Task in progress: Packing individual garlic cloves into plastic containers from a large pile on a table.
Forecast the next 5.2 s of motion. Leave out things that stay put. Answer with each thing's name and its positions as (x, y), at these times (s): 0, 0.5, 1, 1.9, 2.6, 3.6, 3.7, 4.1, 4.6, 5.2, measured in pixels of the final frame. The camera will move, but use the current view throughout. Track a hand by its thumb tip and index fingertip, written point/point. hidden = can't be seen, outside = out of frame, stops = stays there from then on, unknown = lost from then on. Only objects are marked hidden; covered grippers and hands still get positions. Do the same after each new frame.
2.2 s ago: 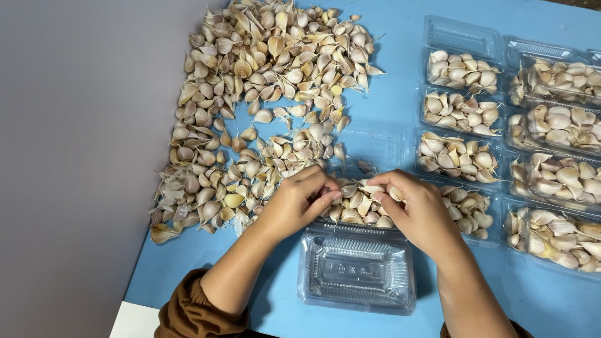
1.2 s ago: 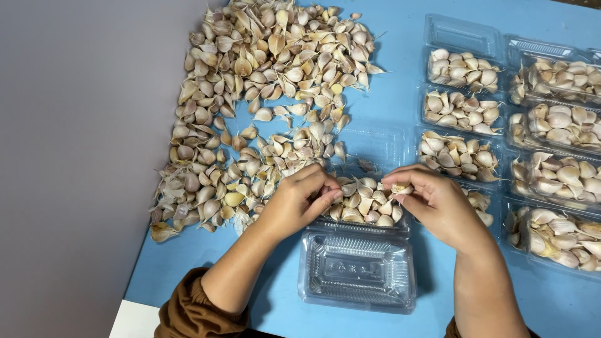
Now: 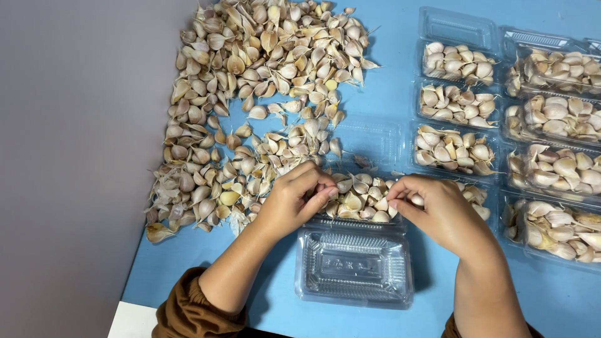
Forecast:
small pale garlic clove: (416, 199) hidden hidden (403, 198) (419, 202) (391, 184) hidden hidden hidden hidden
pointed garlic clove: hidden hidden hidden hidden hidden hidden hidden (324, 172) (331, 176) (343, 189)
left hand: (336, 187)/(331, 191) (336, 187)/(333, 191) (331, 181)/(329, 184) (343, 190)/(340, 191) (329, 183)/(337, 175) (320, 180)/(329, 158) (325, 179)/(329, 157) (324, 180)/(335, 163) (331, 183)/(335, 157) (346, 195)/(342, 161)
right hand: (399, 203)/(392, 201) (359, 214)/(347, 197) (345, 211)/(337, 202) (368, 205)/(364, 200) (390, 208)/(385, 206) (400, 192)/(387, 172) (401, 189)/(390, 172) (393, 190)/(385, 185) (373, 189)/(363, 176) (357, 189)/(350, 188)

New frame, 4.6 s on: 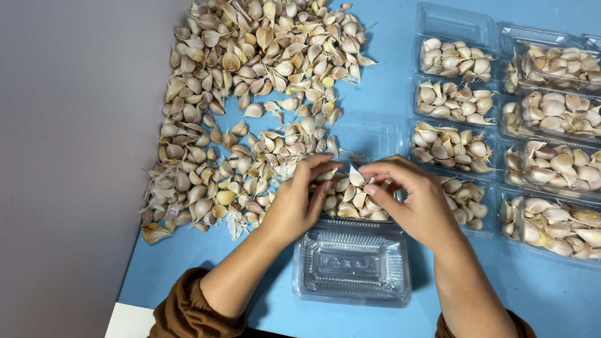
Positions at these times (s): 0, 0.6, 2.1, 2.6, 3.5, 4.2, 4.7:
pointed garlic clove: (327, 175) (339, 188) (336, 184) (345, 193) hidden hidden hidden
left hand: (327, 181)/(331, 156) (343, 193)/(338, 159) (344, 192)/(341, 178) (346, 198)/(336, 198) (338, 192)/(340, 175) (334, 188)/(337, 177) (342, 206)/(341, 201)
right hand: (370, 187)/(359, 174) (354, 188)/(347, 186) (350, 190)/(345, 177) (355, 183)/(348, 186) (368, 187)/(352, 165) (361, 186)/(342, 180) (355, 178)/(349, 178)

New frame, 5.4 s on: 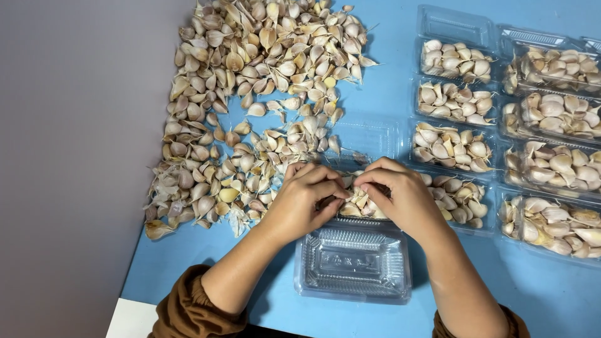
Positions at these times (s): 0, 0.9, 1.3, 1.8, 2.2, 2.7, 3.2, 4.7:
handful of garlic cloves: hidden hidden hidden hidden hidden hidden (306, 68) (327, 118)
left hand: (341, 203)/(342, 200) (321, 170)/(335, 166) (335, 182)/(344, 163) (339, 197)/(346, 162) (337, 192)/(343, 161) (259, 138)/(263, 126) (240, 136)/(246, 130) (263, 144)/(270, 139)
right hand: (365, 186)/(357, 188) (331, 215)/(327, 174) (363, 184)/(355, 144) (346, 191)/(339, 162) (341, 195)/(341, 162) (298, 152)/(297, 103) (266, 97)/(279, 53) (322, 100)/(317, 95)

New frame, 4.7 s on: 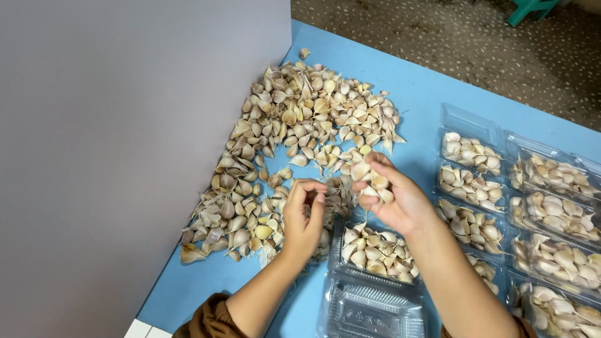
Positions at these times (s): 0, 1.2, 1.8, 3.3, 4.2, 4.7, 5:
handful of garlic cloves: (373, 180) (428, 235) (421, 238) (408, 251) (400, 261) (405, 259) (402, 262)
left hand: (318, 192)/(325, 189) (368, 227)/(371, 215) (359, 226)/(367, 221) (372, 260)/(371, 257) (372, 268)/(370, 262) (373, 264)/(372, 262) (382, 274)/(378, 273)
right hand: (372, 165)/(367, 160) (430, 220)/(423, 208) (420, 222)/(410, 210) (391, 260)/(388, 250) (390, 278)/(383, 255) (398, 270)/(396, 262) (398, 274)/(390, 263)

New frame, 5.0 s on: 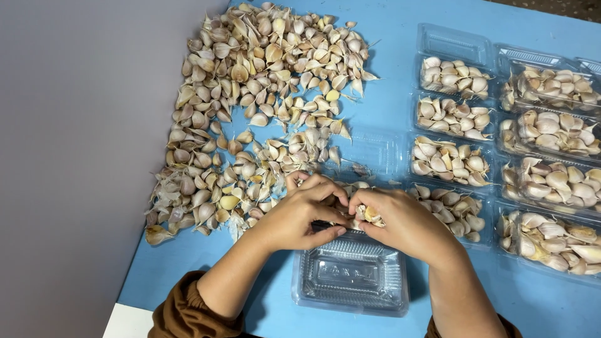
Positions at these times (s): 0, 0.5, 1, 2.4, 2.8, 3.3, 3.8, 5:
handful of garlic cloves: (369, 214) (397, 196) (380, 197) (388, 193) (384, 200) (382, 204) (389, 197) (353, 175)
left hand: (346, 230)/(343, 229) (350, 235)/(352, 225) (350, 214)/(355, 198) (353, 236)/(348, 232) (309, 175)/(304, 180) (331, 203)/(339, 193) (346, 211)/(349, 205) (310, 177)/(318, 157)
right hand: (366, 227)/(357, 217) (386, 169)/(374, 179) (362, 214)/(362, 196) (371, 202)/(358, 184) (373, 214)/(355, 201) (366, 221)/(357, 209) (369, 208)/(366, 204) (354, 171)/(343, 149)

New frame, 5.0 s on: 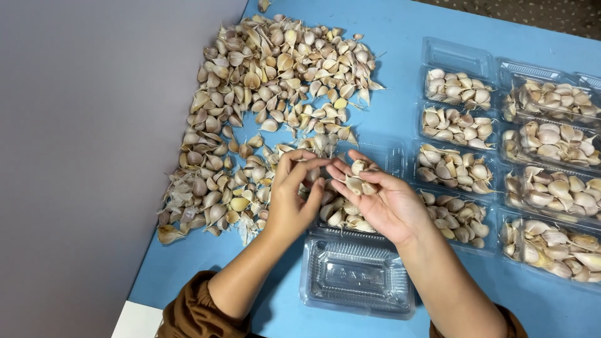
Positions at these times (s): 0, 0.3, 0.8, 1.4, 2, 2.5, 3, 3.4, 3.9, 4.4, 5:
clear plastic container of garlic: (362, 207) (362, 207) (362, 207) (362, 207) (362, 207) (362, 207) (362, 207) (362, 207) (361, 210) (410, 201) (471, 218)
handful of garlic cloves: (360, 178) (305, 153) (278, 150) hidden hidden hidden hidden hidden hidden hidden hidden
smooth ivory garlic clove: hidden (311, 162) (297, 156) (383, 190) (340, 191) (333, 187) (349, 193) hidden hidden hidden hidden
left hand: (319, 179)/(328, 160) (275, 155)/(278, 134) (263, 153)/(260, 124) (328, 192)/(338, 183) (323, 187)/(332, 182) (331, 193)/(333, 182) (334, 202)/(333, 196) (312, 182)/(308, 184) (314, 195)/(313, 199) (349, 184)/(351, 192) (426, 197)/(426, 200)
right hand: (361, 174)/(350, 153) (299, 156)/(292, 130) (287, 155)/(277, 116) (379, 203)/(361, 179) (350, 197)/(343, 190) (349, 195)/(342, 203) (387, 206)/(374, 204) (420, 249)/(415, 222) (410, 230)/(405, 230) (479, 225)/(472, 224) (526, 244)/(524, 243)

